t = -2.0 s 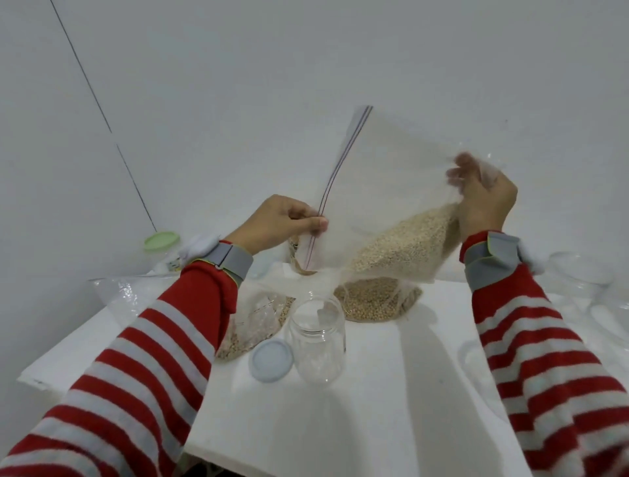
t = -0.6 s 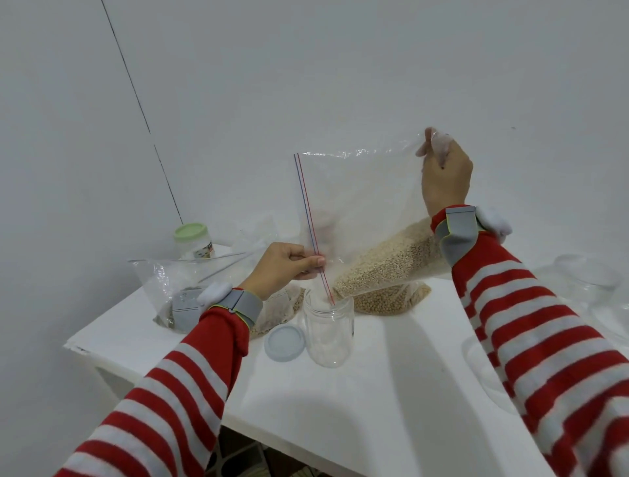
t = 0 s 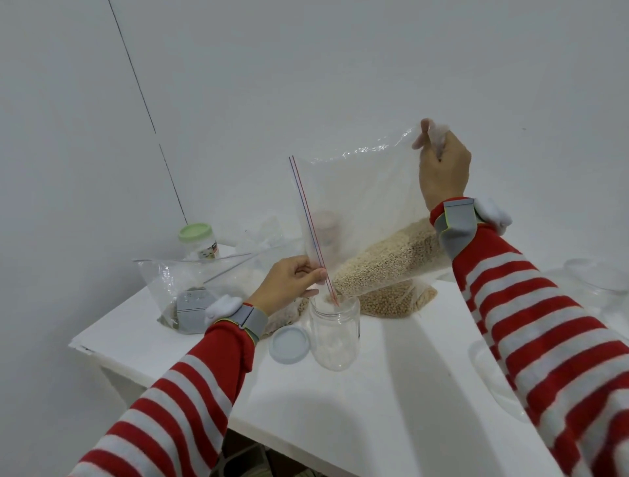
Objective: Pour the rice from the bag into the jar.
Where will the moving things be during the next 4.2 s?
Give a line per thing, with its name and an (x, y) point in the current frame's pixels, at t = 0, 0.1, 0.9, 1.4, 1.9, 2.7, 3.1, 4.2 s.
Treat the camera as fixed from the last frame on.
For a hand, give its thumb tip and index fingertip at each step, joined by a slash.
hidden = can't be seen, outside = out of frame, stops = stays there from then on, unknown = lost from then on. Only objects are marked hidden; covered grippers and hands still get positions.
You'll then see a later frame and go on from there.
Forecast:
clear zip bag of rice: (371, 216) (372, 217) (374, 207) (371, 204) (360, 214) (358, 213) (355, 211) (364, 214)
right hand: (428, 124)/(413, 151) (429, 122)/(416, 149) (432, 106)/(420, 133) (429, 97)/(421, 120) (408, 105)/(412, 139) (409, 95)/(402, 121) (410, 93)/(408, 127) (424, 110)/(424, 139)

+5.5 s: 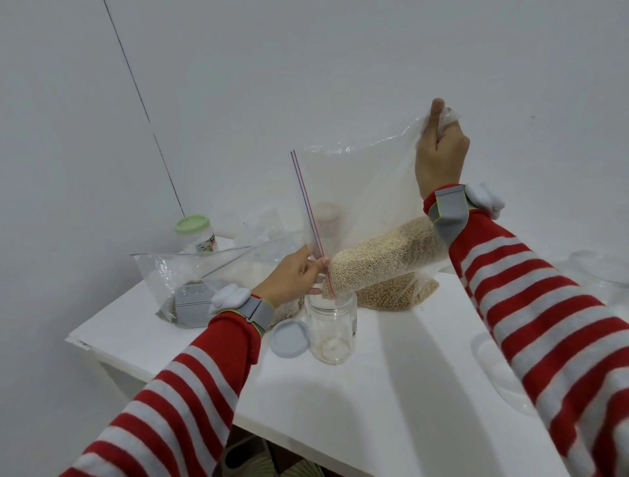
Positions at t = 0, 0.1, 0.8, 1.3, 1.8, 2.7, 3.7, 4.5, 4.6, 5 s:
clear zip bag of rice: (371, 208) (373, 209) (372, 207) (371, 209) (371, 209) (374, 205) (374, 204) (378, 199) stops
left hand: (326, 258)/(323, 264) (326, 259)/(321, 264) (325, 261)/(320, 266) (327, 263)/(324, 277) (324, 264)/(322, 279) (323, 261)/(329, 271) (323, 262)/(332, 271) (327, 258)/(338, 270) stops
right hand: (434, 106)/(431, 139) (437, 104)/(432, 139) (436, 102)/(431, 135) (434, 102)/(429, 133) (437, 97)/(433, 133) (446, 91)/(437, 126) (437, 97)/(436, 129) (443, 94)/(443, 124) (443, 90)/(443, 123) (444, 79)/(440, 117)

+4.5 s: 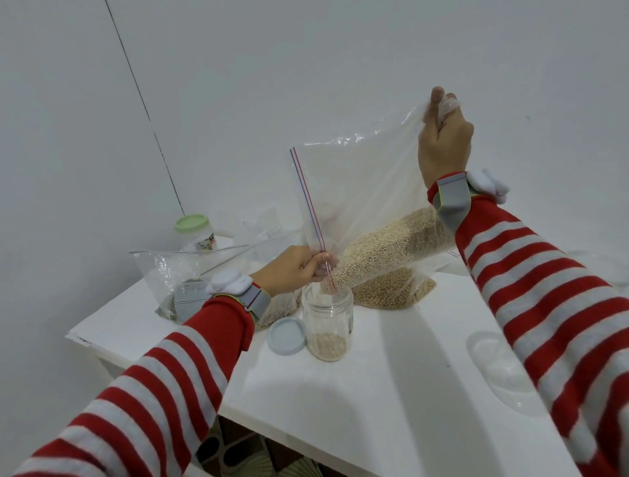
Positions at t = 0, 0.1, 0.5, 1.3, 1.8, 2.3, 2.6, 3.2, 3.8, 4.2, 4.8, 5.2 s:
clear zip bag of rice: (374, 198) (373, 197) (371, 193) (369, 191) (366, 189) (369, 191) (369, 192) (366, 190) (365, 187) stops
right hand: (438, 94)/(438, 124) (437, 90)/(438, 123) (438, 80)/(434, 117) (428, 85)/(429, 113) (422, 78)/(424, 105) (421, 74)/(432, 110) (420, 79)/(432, 117) (418, 74)/(429, 112) (417, 70)/(429, 108) (414, 66)/(427, 104) (410, 67)/(425, 104) (411, 70)/(423, 103)

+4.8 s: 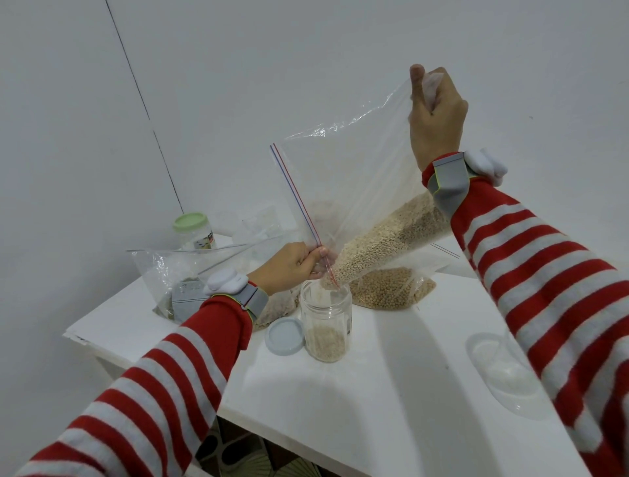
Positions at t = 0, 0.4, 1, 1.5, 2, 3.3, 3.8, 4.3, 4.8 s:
right hand: (412, 65)/(427, 103) (413, 69)/(425, 102) (410, 64)/(423, 103) (405, 63)/(420, 102) (404, 61)/(422, 100) (400, 63)/(416, 101) stops

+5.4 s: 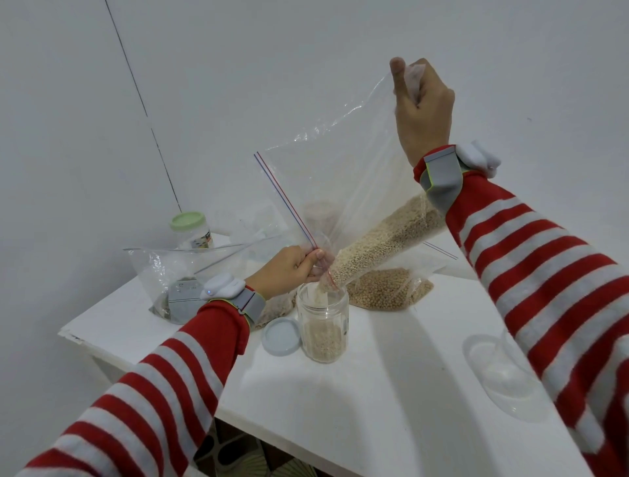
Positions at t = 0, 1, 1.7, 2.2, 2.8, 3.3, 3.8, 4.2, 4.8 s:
right hand: (393, 59)/(412, 96) (391, 58)/(410, 95) (391, 52)/(407, 93) (388, 50)/(405, 90) (386, 57)/(404, 93) (384, 51)/(403, 90) (380, 57)/(401, 94) (376, 57)/(397, 95) (378, 50)/(397, 89)

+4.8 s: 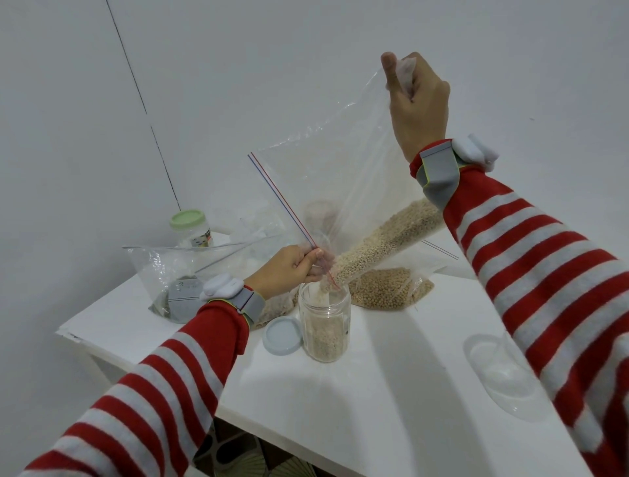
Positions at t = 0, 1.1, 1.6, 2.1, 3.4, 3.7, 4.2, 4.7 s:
right hand: (385, 48)/(403, 88) (386, 43)/(403, 84) (382, 54)/(400, 89) (376, 46)/(396, 87) (372, 54)/(391, 89) (370, 52)/(389, 87) stops

